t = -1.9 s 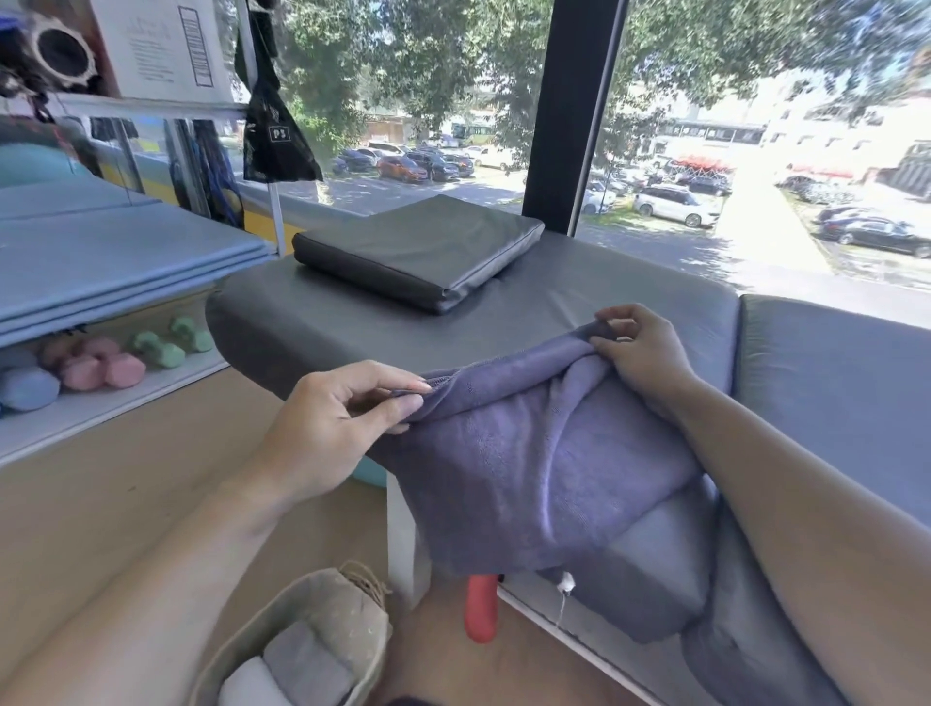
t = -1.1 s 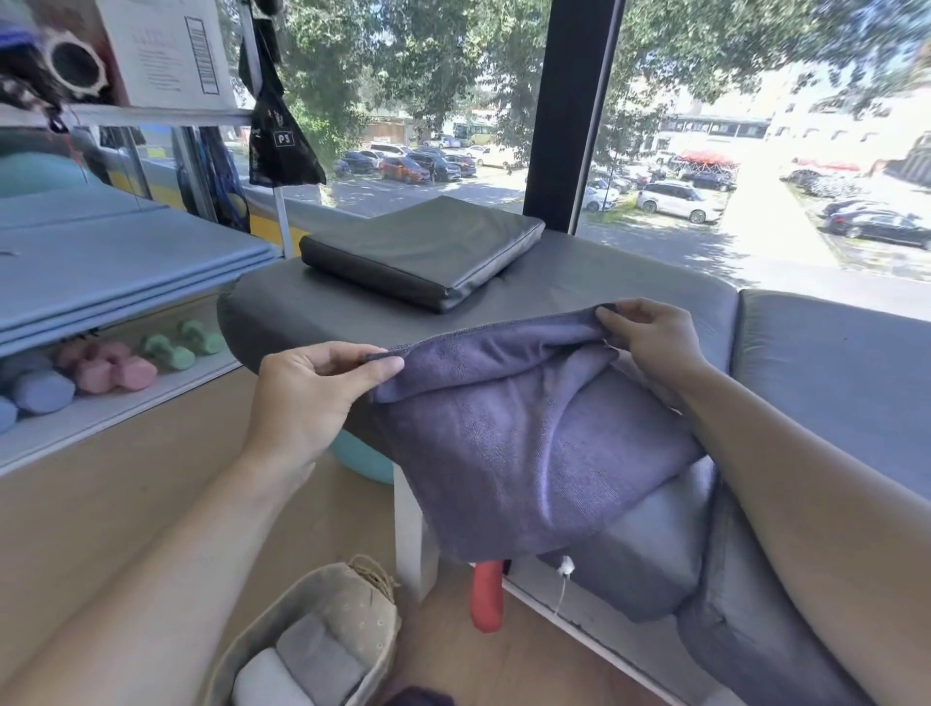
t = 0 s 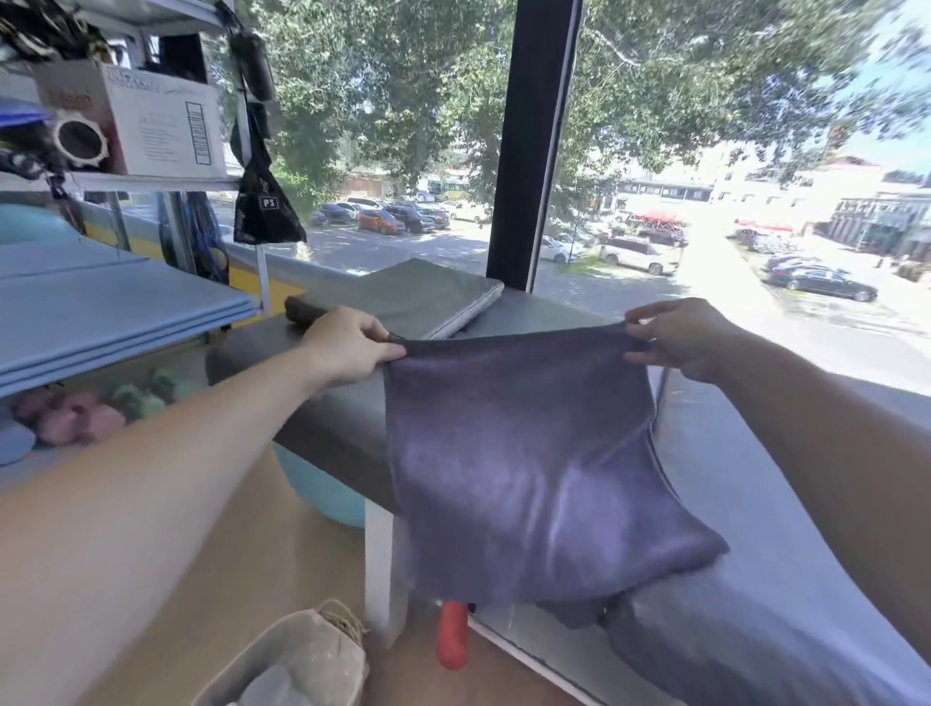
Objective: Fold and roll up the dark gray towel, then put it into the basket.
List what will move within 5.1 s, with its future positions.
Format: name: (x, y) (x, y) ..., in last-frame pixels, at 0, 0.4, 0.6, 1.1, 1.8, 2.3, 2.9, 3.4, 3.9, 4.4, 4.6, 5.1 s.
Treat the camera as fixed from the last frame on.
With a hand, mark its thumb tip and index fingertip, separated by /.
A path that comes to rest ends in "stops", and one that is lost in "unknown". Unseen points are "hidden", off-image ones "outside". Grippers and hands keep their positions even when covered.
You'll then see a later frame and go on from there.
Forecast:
dark purple-gray towel: (531, 466) (562, 240) (541, 316) (555, 455) (561, 500) (556, 485) (551, 478) (548, 460) (535, 439) (539, 448) (531, 443) (528, 448)
left hand: (405, 346)/(390, 348) (441, 224)/(432, 220) (442, 346)/(431, 339) (416, 502)/(399, 493) (536, 426)/(552, 409) (518, 425)/(520, 402) (470, 588)/(500, 465) (439, 530)/(485, 492) (438, 461)/(446, 465) (433, 386)/(435, 398) (429, 386)/(437, 394) (428, 402)/(433, 384)
right hand: (625, 330)/(621, 323) (705, 245)/(708, 221) (668, 339)/(662, 324) (709, 502)/(687, 497) (571, 421)/(563, 404) (565, 424)/(560, 399) (577, 421)/(581, 396) (539, 605)/(505, 477) (633, 505)/(605, 505) (640, 422)/(623, 420) (615, 418)/(609, 415) (611, 400)/(615, 412)

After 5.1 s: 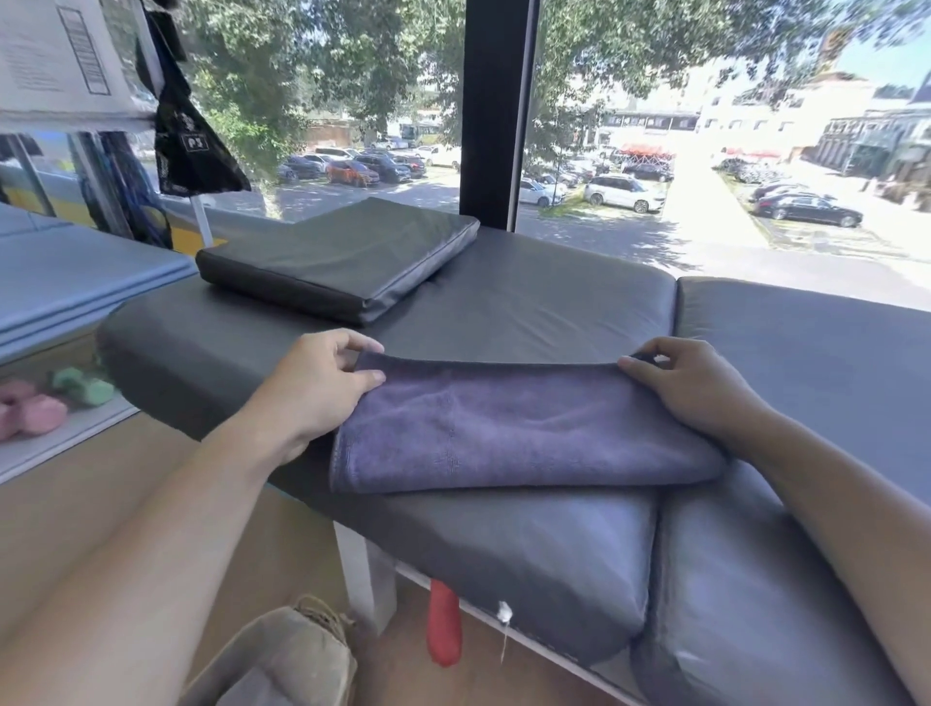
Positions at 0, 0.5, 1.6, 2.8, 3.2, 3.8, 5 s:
left hand: (383, 377)/(387, 353) (383, 377)/(387, 355) (481, 396)/(470, 352) (419, 368)/(413, 367) (423, 363)/(401, 371) (404, 345)/(390, 363) (463, 385)/(424, 345)
right hand: (618, 356)/(623, 371) (609, 373)/(620, 375) (592, 341)/(567, 311) (591, 373)/(603, 375) (600, 372)/(619, 382) (606, 359)/(620, 372) (604, 358)/(617, 370)

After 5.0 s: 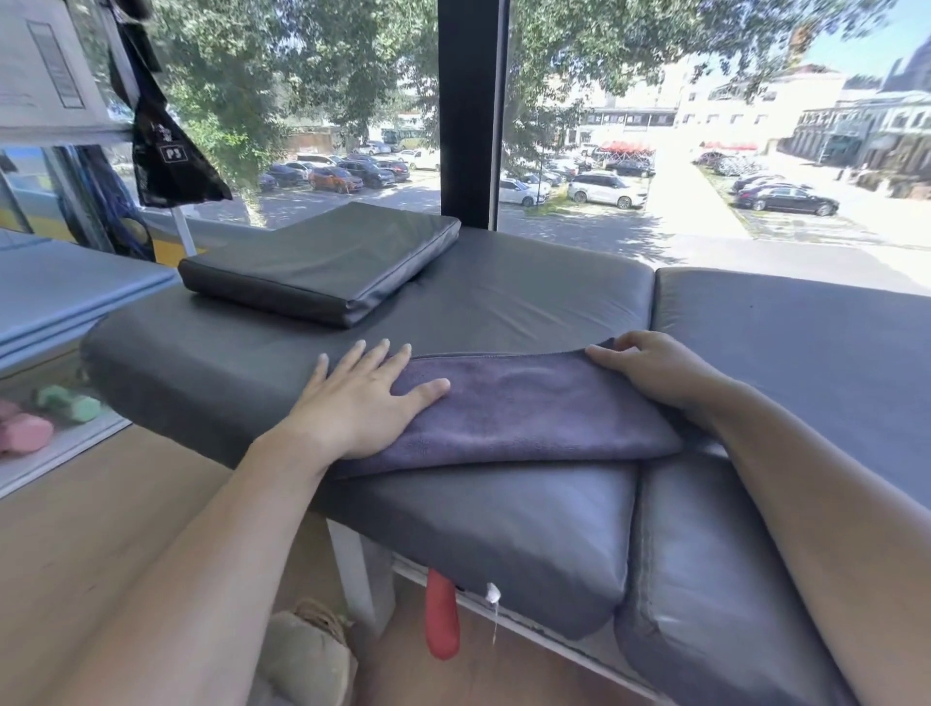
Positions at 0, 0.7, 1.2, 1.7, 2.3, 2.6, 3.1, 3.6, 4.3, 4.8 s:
dark purple-gray towel: (506, 408) (500, 400) (405, 420) (416, 412) (402, 406) (406, 412) (413, 407) (407, 416) (403, 417) (415, 406)
left hand: (446, 378)/(408, 342) (376, 388)/(380, 387) (317, 370)/(339, 354) (351, 356)/(336, 344) (347, 368)/(328, 331) (365, 326)/(401, 309) (373, 396)/(368, 351) (384, 361)/(393, 334) (377, 363)/(368, 336) (366, 360)/(327, 340)
right hand: (584, 347)/(597, 359) (556, 274)/(538, 269) (358, 338)/(357, 314) (348, 303)/(353, 300) (387, 417)/(399, 352) (388, 421)/(400, 351) (426, 405)/(448, 340) (400, 388)/(421, 334) (398, 393)/(426, 344) (414, 416)/(493, 416)

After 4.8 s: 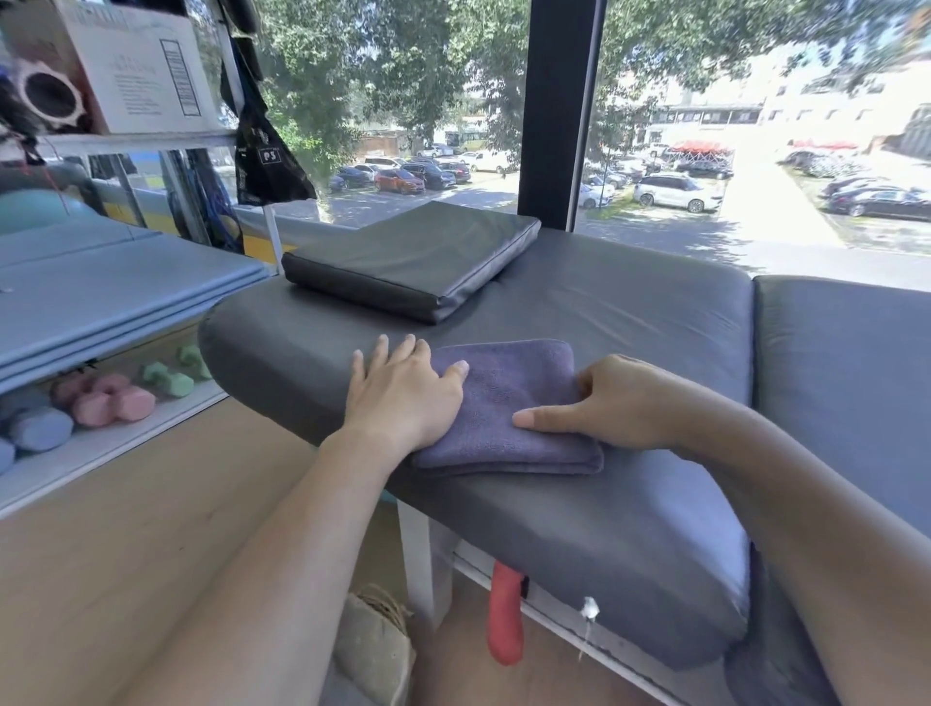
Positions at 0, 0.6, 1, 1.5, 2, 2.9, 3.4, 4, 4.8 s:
dark purple-gray towel: (506, 405) (542, 373) (523, 371) (509, 375) (511, 393) (515, 417) (518, 419) (519, 424) (512, 403)
left hand: (458, 356)/(417, 334) (522, 324)/(506, 295) (492, 340)/(495, 342) (461, 376)/(467, 333) (448, 383)/(434, 367) (414, 396)/(446, 423) (491, 411)/(425, 401) (497, 458)/(497, 394) (500, 407)/(482, 391)
right hand: (512, 415)/(591, 422) (589, 339)/(574, 279) (563, 343)/(545, 347) (564, 379)/(549, 341) (571, 396)/(580, 375) (607, 401)/(594, 415) (568, 350)/(528, 354) (552, 467)/(518, 395) (521, 433)/(528, 383)

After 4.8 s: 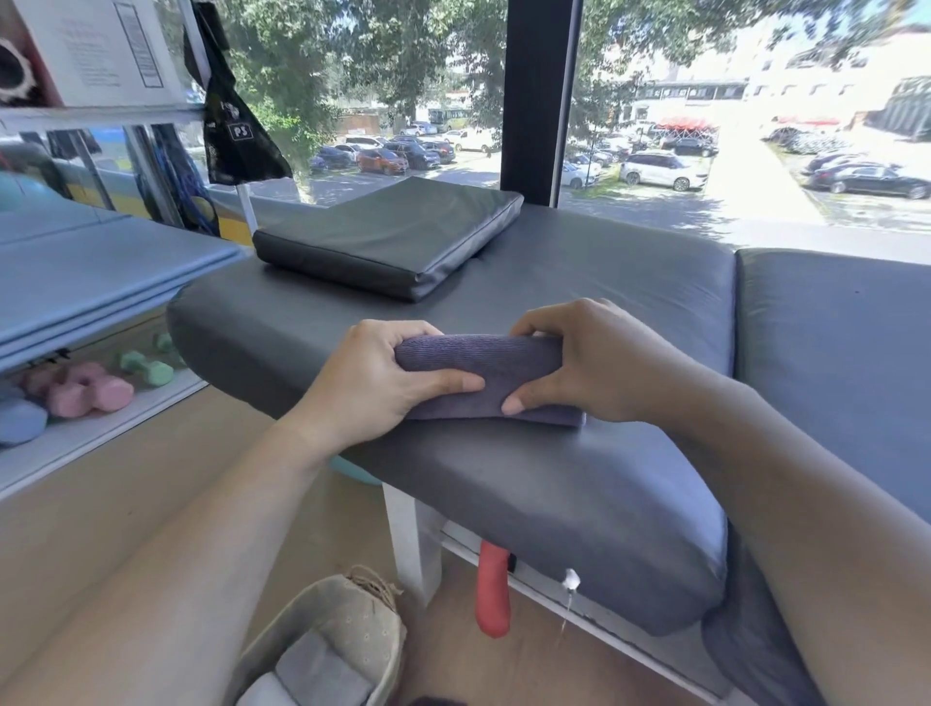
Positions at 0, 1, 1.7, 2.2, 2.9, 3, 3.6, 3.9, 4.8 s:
dark purple-gray towel: (492, 378) (483, 337) (487, 370) (503, 351) (499, 371) (498, 367) (501, 374) (503, 376) (497, 371)
left hand: (480, 383)/(461, 368) (443, 338)/(389, 264) (453, 400)/(473, 328) (482, 408)/(449, 270) (472, 354)/(449, 342) (472, 364)/(450, 333) (467, 349)/(463, 321) (471, 362)/(455, 328) (476, 371)/(462, 330)
right hand: (502, 409)/(509, 358) (534, 350)/(525, 321) (531, 410)/(480, 335) (562, 355)/(509, 312) (526, 359)/(508, 323) (526, 356)/(510, 326) (532, 353)/(521, 332) (542, 355)/(529, 323) (523, 382)/(511, 332)

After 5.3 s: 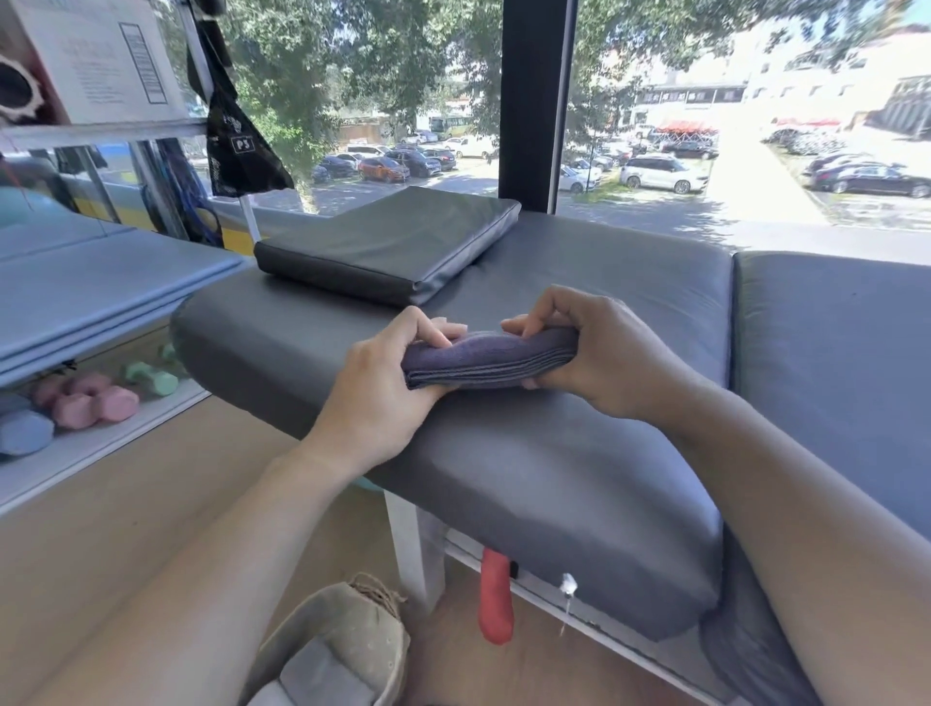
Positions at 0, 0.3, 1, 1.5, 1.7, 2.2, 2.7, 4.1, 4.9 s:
dark purple-gray towel: (490, 360) (501, 387) (504, 391) (442, 410) (368, 466) (235, 589) (241, 618) (279, 621) (354, 622)
left hand: (458, 381)/(442, 355) (479, 391)/(450, 379) (482, 415)/(450, 327) (452, 440)/(432, 405) (375, 488)/(360, 456) (242, 597)/(240, 500) (232, 602)/(225, 578) (256, 581)/(241, 582) (261, 567)/(252, 564)
right hand: (526, 384)/(534, 342) (522, 355)/(540, 378) (533, 405)/(542, 372) (466, 401)/(464, 335) (392, 453)/(390, 377) (226, 583)/(223, 500) (251, 638)/(241, 595) (298, 638)/(294, 618) (344, 629)/(354, 605)

